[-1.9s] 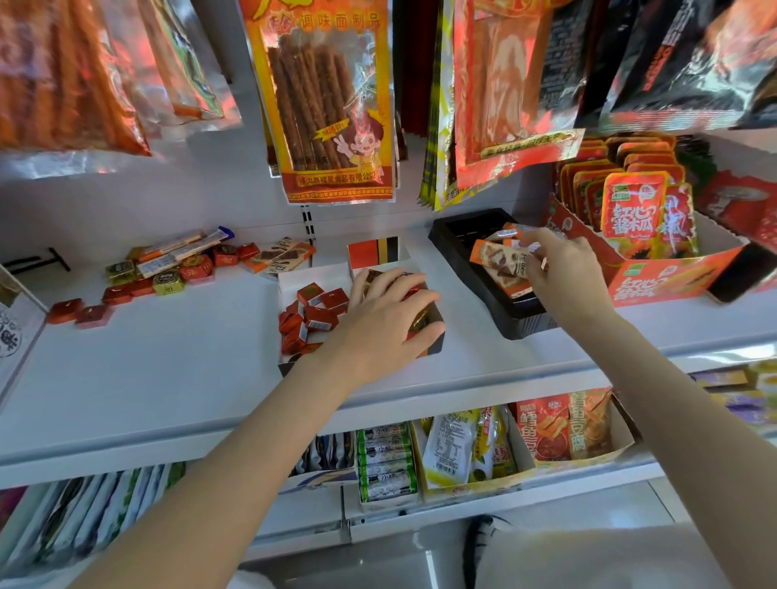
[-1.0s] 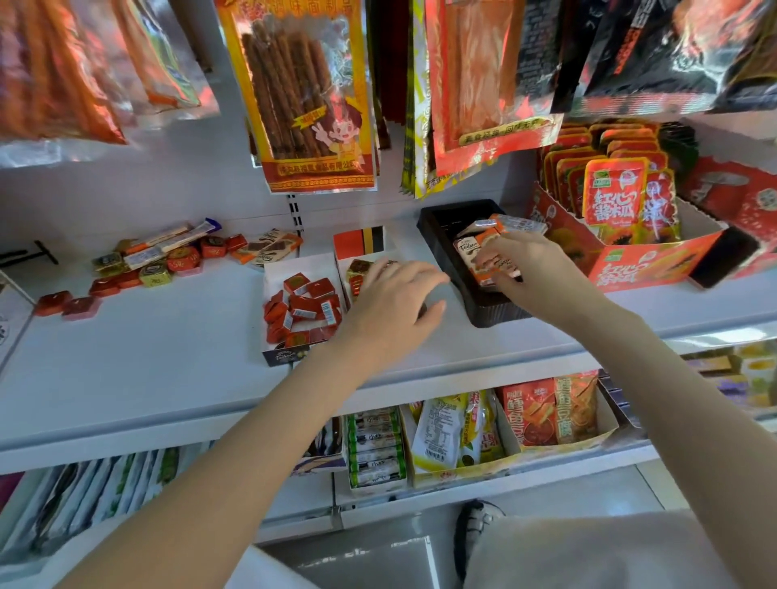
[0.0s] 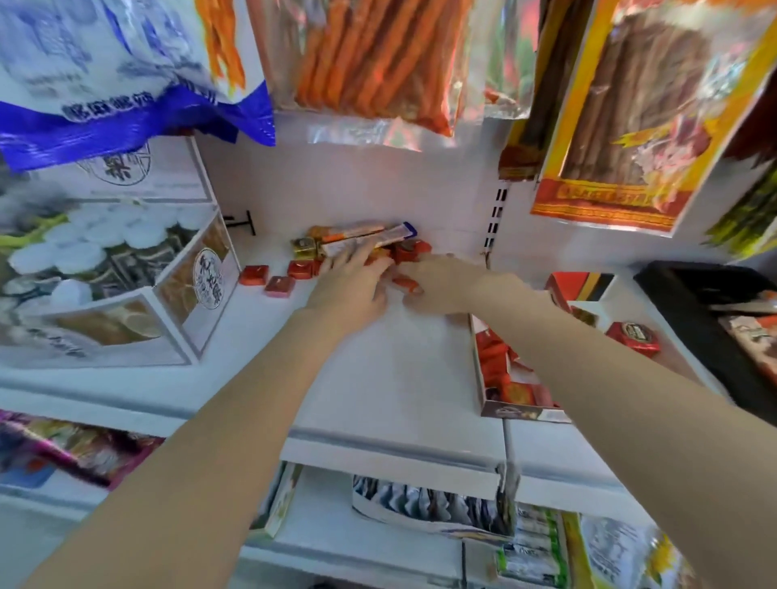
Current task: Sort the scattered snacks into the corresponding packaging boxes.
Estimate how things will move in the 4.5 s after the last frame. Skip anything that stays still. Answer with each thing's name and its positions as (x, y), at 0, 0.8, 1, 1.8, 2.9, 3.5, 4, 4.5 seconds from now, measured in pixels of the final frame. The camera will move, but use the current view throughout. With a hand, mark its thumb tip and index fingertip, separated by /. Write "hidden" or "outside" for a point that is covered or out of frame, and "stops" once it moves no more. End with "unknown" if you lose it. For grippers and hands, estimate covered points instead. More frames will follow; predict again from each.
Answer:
orange and cream wafer packet: (404, 282) (399, 357) (401, 348) outside (771, 283) hidden hidden hidden
blue and white snack bar: (368, 240) (379, 312) (367, 316) (697, 320) outside outside stops
red foil chocolate: (375, 266) (375, 266) (375, 266) (375, 266) (375, 266) (375, 266) (383, 275) (347, 321)
red foil chocolate: (407, 251) (407, 251) (407, 251) (407, 251) (407, 251) (407, 251) (402, 255) (392, 286)
left hand: (381, 288)/(390, 258) (356, 319)/(374, 277) (359, 320)/(357, 297) (712, 328)/(703, 297) (768, 333)/(754, 284) (530, 324)/(543, 301) (375, 294)/(381, 251) (360, 335)/(359, 294)
right hand: (407, 291)/(391, 271) (403, 384)/(398, 340) (418, 353)/(410, 331) outside outside (666, 317)/(641, 283) (414, 279)/(390, 236) (395, 302)/(371, 281)

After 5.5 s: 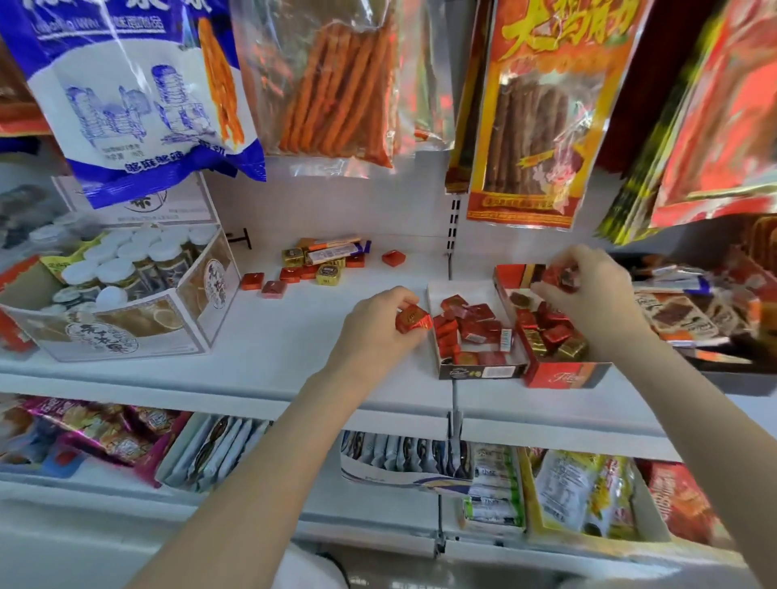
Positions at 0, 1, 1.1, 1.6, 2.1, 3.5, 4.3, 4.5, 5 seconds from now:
blue and white snack bar: (336, 251) (336, 251) (336, 251) (336, 251) (332, 255) (336, 287) stops
orange and blue snack packets: (330, 243) (330, 243) (330, 243) (330, 243) (330, 243) (330, 243) (330, 243) (330, 243) (359, 256)
flat red square chocolate: (393, 257) (393, 257) (393, 257) (386, 261) (378, 276) (456, 309) hidden hidden hidden
gold foil chocolate: (329, 274) (329, 274) (329, 274) (336, 283) (327, 304) (529, 286) (552, 289) stops
left hand: (427, 325)/(421, 296) (453, 296)/(456, 266) (409, 295)/(410, 266) (338, 295)/(337, 277) (334, 316)/(330, 290) (463, 312)/(475, 284) (315, 300)/(311, 265) (299, 296)/(292, 263) (306, 301)/(308, 269)
right hand: (533, 280)/(553, 263) (534, 288)/(500, 263) (486, 279)/(456, 254) (380, 267)/(379, 261) (365, 283)/(354, 258) (534, 278)/(542, 271) (384, 282)/(371, 252) (329, 275)/(322, 239) (368, 273)/(362, 249)

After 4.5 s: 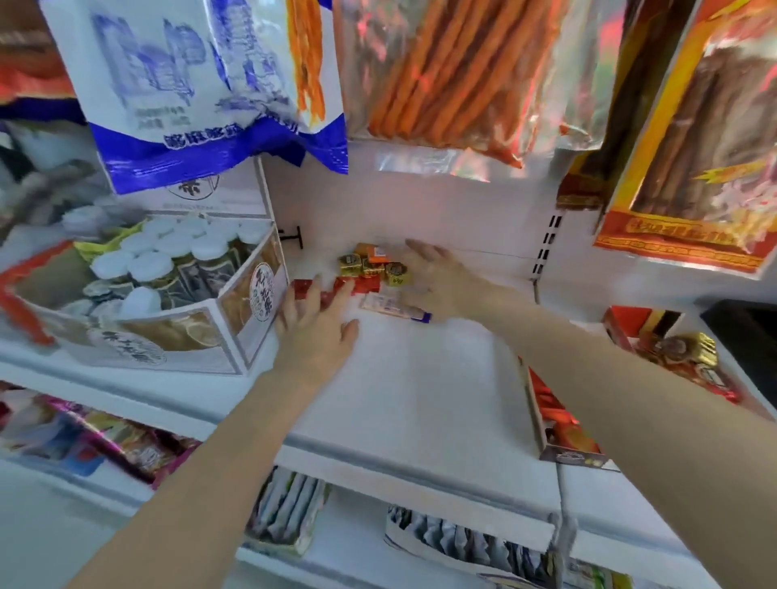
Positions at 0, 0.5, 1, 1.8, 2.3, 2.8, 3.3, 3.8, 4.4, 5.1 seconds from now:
blue and white snack bar: (396, 308) (396, 308) (396, 349) (599, 332) outside outside (765, 365) (740, 385) outside outside
orange and blue snack packets: (384, 254) (426, 272) (430, 316) (775, 332) outside outside outside outside stops
left hand: (354, 315)/(350, 274) (363, 322)/(369, 284) (378, 365)/(384, 338) (570, 342)/(565, 335) outside outside outside outside outside outside
right hand: (390, 293)/(386, 248) (436, 293)/(430, 263) (432, 330)/(441, 311) outside outside outside outside (776, 421)/(747, 388) outside outside

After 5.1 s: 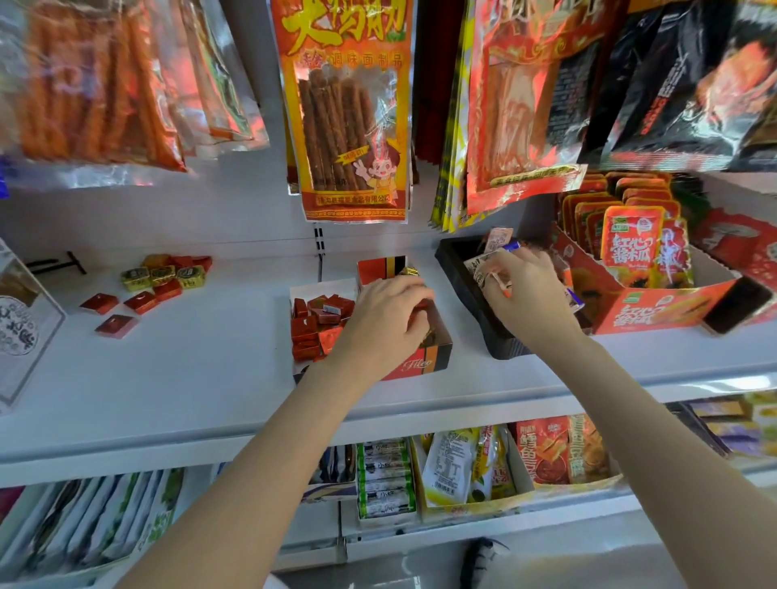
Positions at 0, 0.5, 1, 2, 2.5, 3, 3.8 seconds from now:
flat red square chocolate: (100, 304) (100, 304) (122, 324) (174, 369) (163, 346) (296, 338) hidden
flat red square chocolate: (117, 325) (117, 325) (122, 342) (134, 382) (127, 366) (119, 348) (119, 348)
flat red square chocolate: (141, 302) (141, 302) (146, 306) (175, 316) stops
red wrapped chocolates: (192, 262) (192, 262) (211, 273) (255, 296) (293, 275) (367, 288) hidden
gold foil chocolate: (191, 277) (191, 277) (191, 277) (202, 340) (202, 340) (202, 340) (205, 346)
gold foil chocolate: (163, 274) (163, 274) (166, 279) (186, 295) stops
left hand: (425, 304)/(437, 284) (160, 329)/(157, 298) (153, 309)/(149, 282) (158, 376)/(163, 353) (161, 358)/(156, 330) (294, 349)/(298, 313) (201, 363)/(213, 317)
right hand: (496, 278)/(486, 270) (236, 299)/(220, 270) (183, 285)/(157, 258) (244, 304)/(237, 284) (261, 283)/(256, 265) (353, 303)/(330, 269) (298, 319)/(264, 307)

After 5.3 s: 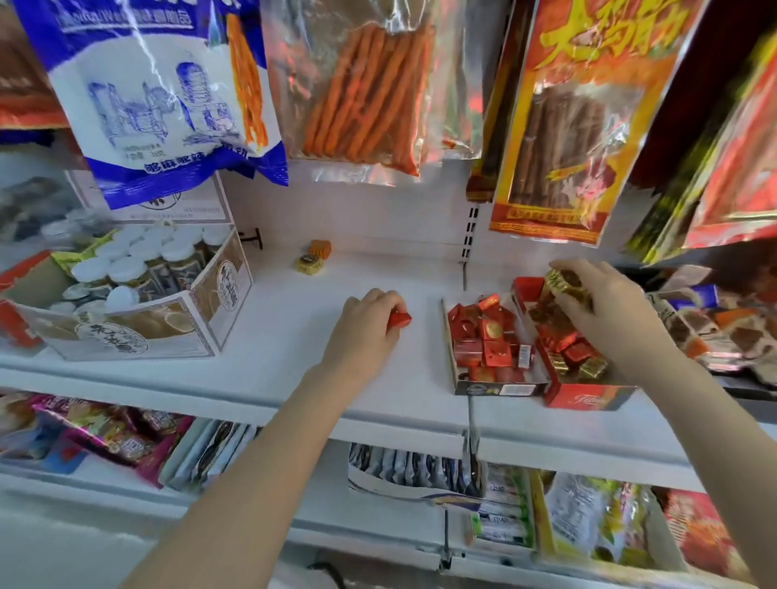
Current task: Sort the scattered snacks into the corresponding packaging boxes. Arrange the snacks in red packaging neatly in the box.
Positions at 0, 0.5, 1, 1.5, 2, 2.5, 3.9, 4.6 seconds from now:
flat red square chocolate: (398, 319) (498, 303) hidden hidden hidden hidden hidden hidden
gold foil chocolate: (566, 285) (581, 303) hidden hidden hidden hidden hidden hidden
gold foil chocolate: (308, 264) (308, 264) (308, 264) (308, 264) (330, 283) (421, 355) (570, 361) hidden
orange foil chocolate: (321, 249) (321, 249) (321, 249) (321, 249) (340, 273) (505, 291) hidden (598, 340)
left hand: (399, 318)/(404, 308) (484, 333)/(499, 291) (448, 313)/(448, 280) (284, 323)/(291, 309) (285, 321)/(289, 309) (389, 323)/(387, 291) (547, 338)/(558, 310) (472, 369)/(478, 339)
right hand: (558, 294)/(551, 261) (565, 304)/(563, 295) (524, 308)/(501, 293) (313, 285)/(309, 247) (321, 298)/(329, 280) (468, 298)/(477, 285) (579, 363)/(567, 337) (513, 348)/(487, 337)

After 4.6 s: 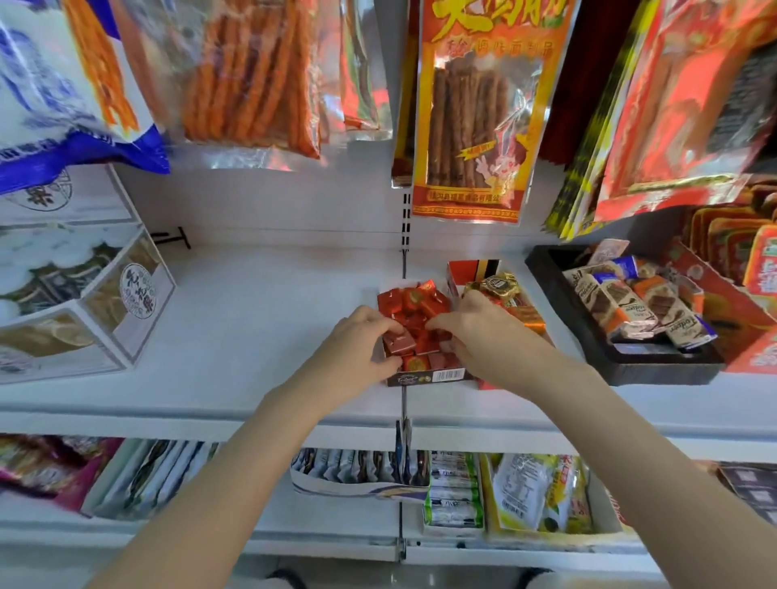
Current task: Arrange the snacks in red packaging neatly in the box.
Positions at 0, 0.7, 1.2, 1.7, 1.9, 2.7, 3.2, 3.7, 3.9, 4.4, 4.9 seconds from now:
flat red square chocolate: hidden (428, 323) (424, 371) (452, 349) (455, 354) (433, 385) (434, 386) (434, 386) (434, 386) (434, 386) hidden
flat red square chocolate: (399, 342) (378, 350) hidden hidden hidden (371, 366) (364, 364) stops
flat red square chocolate: hidden hidden hidden hidden hidden (405, 371) (405, 371) (412, 357) (422, 352) (429, 370) hidden
left hand: (403, 358)/(409, 327) (382, 362)/(398, 331) (395, 381)/(421, 374) (432, 386)/(438, 369) (432, 386)/(454, 371) (372, 378)/(362, 363) (369, 373)/(353, 363) (371, 379)/(351, 362) stops
right hand: (443, 333)/(419, 324) (427, 341)/(422, 328) (429, 378)/(416, 368) (459, 351)/(446, 343) (461, 357)/(446, 348) (439, 383)/(423, 385) (424, 365)/(408, 363) (400, 372)/(380, 357) (435, 358)/(413, 349) (434, 364)/(405, 358) (377, 386)/(380, 373)

